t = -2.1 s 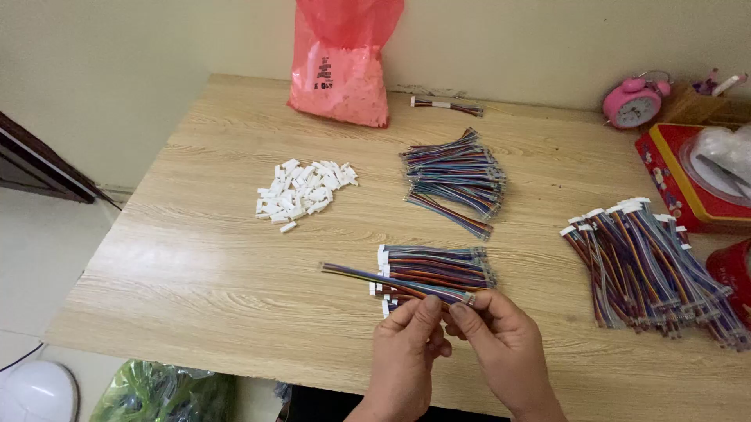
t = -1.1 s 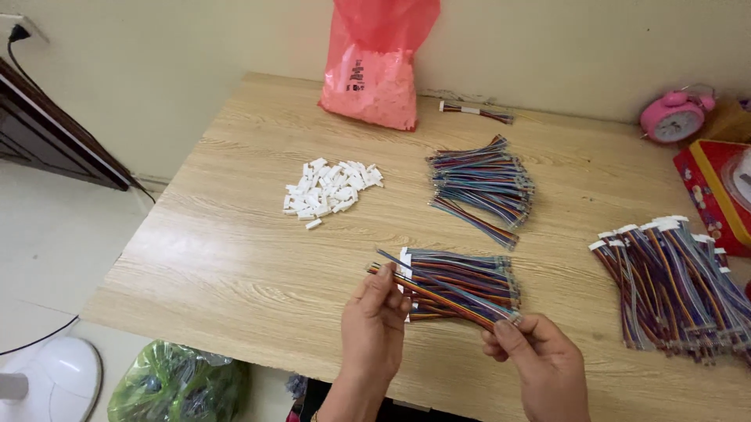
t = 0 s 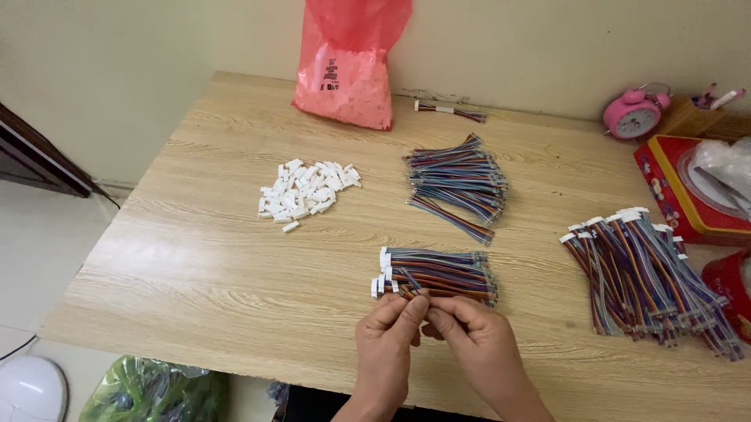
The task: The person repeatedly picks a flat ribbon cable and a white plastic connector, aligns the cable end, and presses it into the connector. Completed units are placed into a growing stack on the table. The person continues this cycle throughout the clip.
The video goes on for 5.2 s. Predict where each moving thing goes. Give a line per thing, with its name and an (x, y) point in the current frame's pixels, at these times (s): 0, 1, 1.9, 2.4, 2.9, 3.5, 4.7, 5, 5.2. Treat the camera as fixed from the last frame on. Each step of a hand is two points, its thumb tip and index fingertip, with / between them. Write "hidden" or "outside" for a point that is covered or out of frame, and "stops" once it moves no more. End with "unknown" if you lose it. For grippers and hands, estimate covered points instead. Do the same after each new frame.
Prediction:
multicolored ribbon cable: (425, 298) (458, 313) (459, 311) (453, 309) (444, 304) (448, 305) (442, 291) (448, 305) (451, 315)
white plastic connector: (291, 226) (291, 226) (291, 226) (291, 226) (291, 226) (291, 226) (371, 292) (395, 311) (404, 323)
left hand: (422, 303)/(430, 303) (410, 303)/(424, 300) (389, 297)/(417, 297) (411, 305)/(418, 312) (402, 302)/(410, 302) (396, 319)/(408, 284) (299, 237)/(299, 233) (398, 318)/(403, 312) (406, 326)/(409, 320)
right hand: (433, 314)/(424, 304) (439, 324)/(439, 321) (430, 314)/(430, 320) (428, 316)/(426, 322) (414, 306)/(409, 312) (425, 307)/(421, 314) (423, 298)/(421, 309) (421, 306)/(416, 313) (423, 316)/(419, 323)

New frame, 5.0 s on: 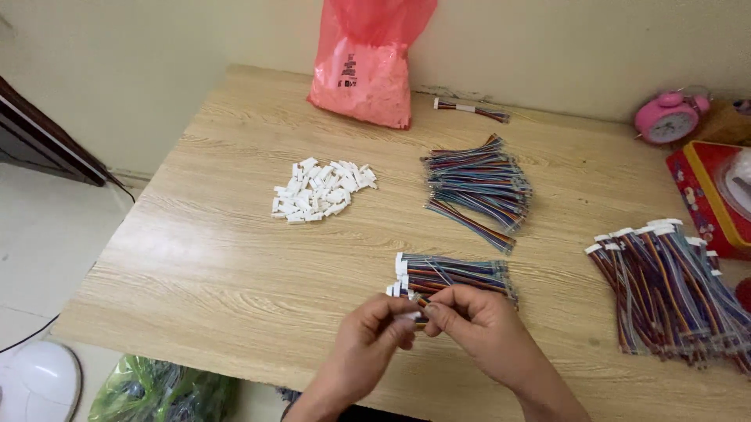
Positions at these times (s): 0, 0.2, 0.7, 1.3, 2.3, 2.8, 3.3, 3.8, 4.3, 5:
multicolored ribbon cable: (462, 309) (466, 320) (486, 343) (494, 357) (496, 358) (497, 357) (498, 357) (502, 359) (511, 360) (509, 361)
white plastic connector: (410, 316) (417, 328) (413, 330) (424, 336) (423, 337) (424, 338) (428, 335) stops
left hand: (410, 321)/(415, 314) (419, 330)/(422, 323) (399, 317)/(402, 310) (412, 334)/(422, 313) (411, 336)/(421, 317) (413, 338)/(420, 319) stops
right hand: (434, 309)/(429, 315) (437, 320)/(432, 326) (448, 339)/(447, 349) (448, 353)/(453, 366) (446, 356)/(458, 365) (446, 353)/(453, 356) (451, 355)/(453, 356) stops

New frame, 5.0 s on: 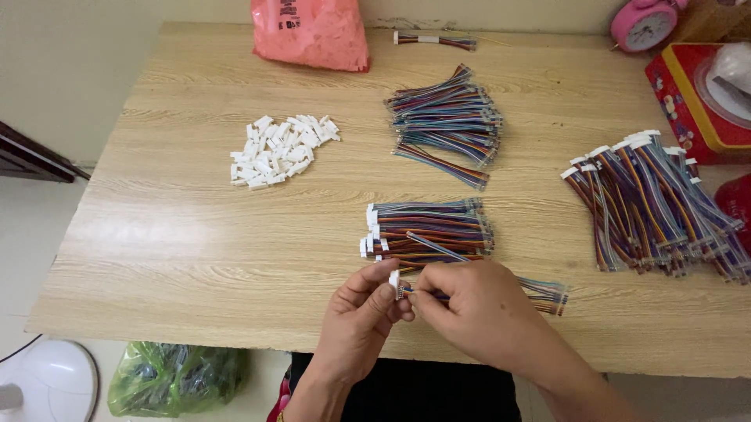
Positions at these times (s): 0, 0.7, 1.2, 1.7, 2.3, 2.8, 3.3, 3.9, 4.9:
multicolored ribbon cable: (476, 294) (482, 287) (481, 290) (478, 287) (480, 290) (475, 291) (441, 270) (439, 244) (422, 263)
white plastic connector: (394, 281) (403, 281) (403, 278) (403, 281) (406, 281) (399, 283) (367, 267) (389, 246) hidden
left hand: (388, 287)/(395, 265) (401, 293)/(405, 273) (399, 285)/(404, 265) (399, 290)/(404, 269) (401, 287)/(408, 270) (398, 290)/(403, 271) (363, 271)/(370, 255) (399, 263)/(393, 252) (393, 250)/(403, 254)
right hand: (418, 299)/(424, 297) (420, 297)/(427, 297) (423, 292)/(429, 294) (418, 291)/(420, 295) (422, 300)/(427, 299) (416, 300)/(423, 302) (494, 265)/(498, 246) (481, 246)/(473, 253) (483, 270)/(474, 276)

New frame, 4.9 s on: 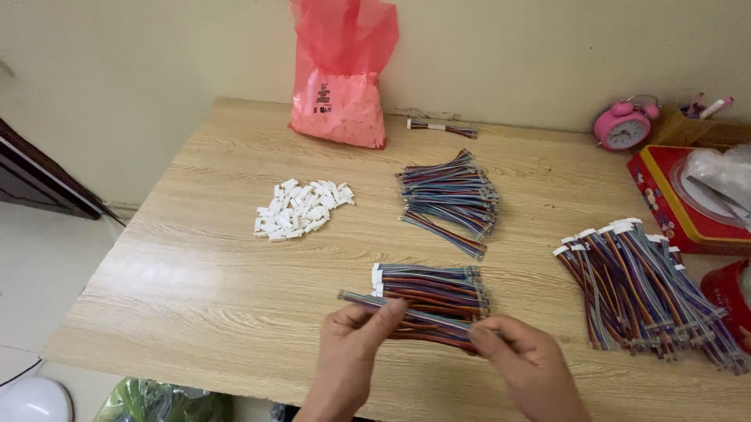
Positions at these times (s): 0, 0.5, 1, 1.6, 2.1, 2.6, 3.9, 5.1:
multicolored ribbon cable: (420, 324) (432, 334) (432, 355) (425, 360) (434, 375) (437, 366) (449, 363) (455, 366)
left hand: (395, 308)/(403, 313) (399, 317)/(406, 321) (397, 324)/(411, 330) (405, 334)/(409, 337) (394, 354)/(401, 352) (392, 347)/(403, 356) (392, 344)/(404, 355) (399, 348)/(413, 351)
right hand: (477, 335)/(469, 341) (454, 327)/(456, 302) (424, 333)/(427, 341) (418, 338)/(418, 344) (428, 336)/(428, 345) (426, 343)/(432, 353) (423, 353)/(433, 361) (425, 353)/(437, 362)

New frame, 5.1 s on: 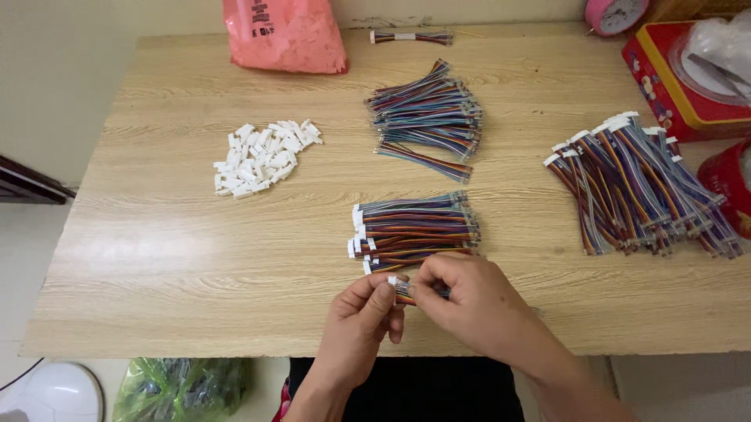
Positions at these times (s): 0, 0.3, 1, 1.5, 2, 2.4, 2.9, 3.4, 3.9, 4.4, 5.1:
multicolored ribbon cable: (446, 295) (461, 301) (464, 298) (468, 297) (451, 292) (455, 292) (457, 292) (430, 290) (456, 277) (409, 204) (406, 197)
white plastic connector: (393, 284) (394, 284) (397, 287) (399, 289) (392, 284) (392, 285) (392, 283) (387, 281) (386, 276) (358, 214) (351, 201)
left hand: (387, 285)/(403, 286) (390, 285)/(404, 287) (394, 294)/(407, 289) (399, 297)/(410, 290) (389, 288)/(401, 283) (392, 289)/(402, 289) (393, 292)/(401, 295) (384, 285)/(396, 284) (385, 286)/(394, 284) (359, 228)/(360, 223) (362, 261)/(354, 238)
right hand: (413, 288)/(427, 294) (410, 293)/(426, 295) (417, 290)/(431, 289) (415, 291)/(430, 289) (410, 287)/(418, 293) (409, 285)/(420, 285) (404, 295)/(416, 291) (406, 284)/(414, 289) (399, 276)/(407, 277) (442, 191)/(452, 177) (474, 173)/(475, 173)

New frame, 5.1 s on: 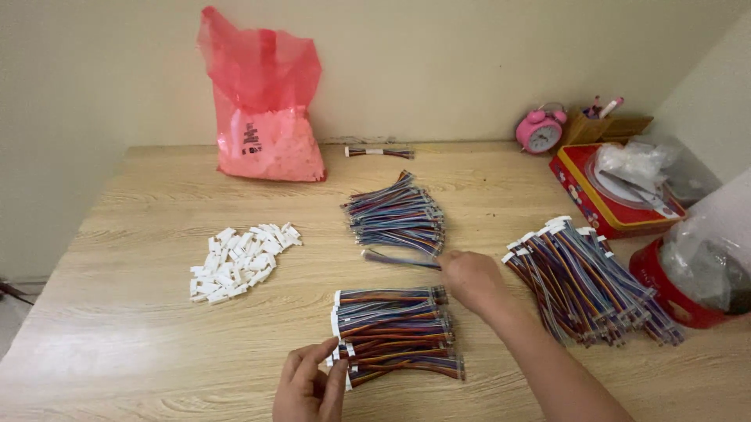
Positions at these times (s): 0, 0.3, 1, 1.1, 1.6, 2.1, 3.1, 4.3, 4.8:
multicolored ribbon cable: (405, 261) (400, 256) (338, 357) (339, 354) (389, 366) (389, 376) (391, 367) (402, 380) (406, 386)
left hand: (343, 364)/(334, 339) (364, 374)/(363, 352) (384, 380)/(395, 384) (379, 376)/(389, 386) (314, 350)/(325, 349) (358, 371)/(368, 379) (364, 376)/(374, 378) (363, 379)/(364, 385) (359, 371)/(368, 370)
right hand: (446, 267)/(447, 266) (457, 295)/(445, 273) (399, 393)/(393, 349) (402, 390)/(396, 348) (448, 384)/(448, 339) (380, 383)/(375, 355) (384, 383)/(380, 385) (381, 391)/(381, 390) (385, 387)/(388, 389)

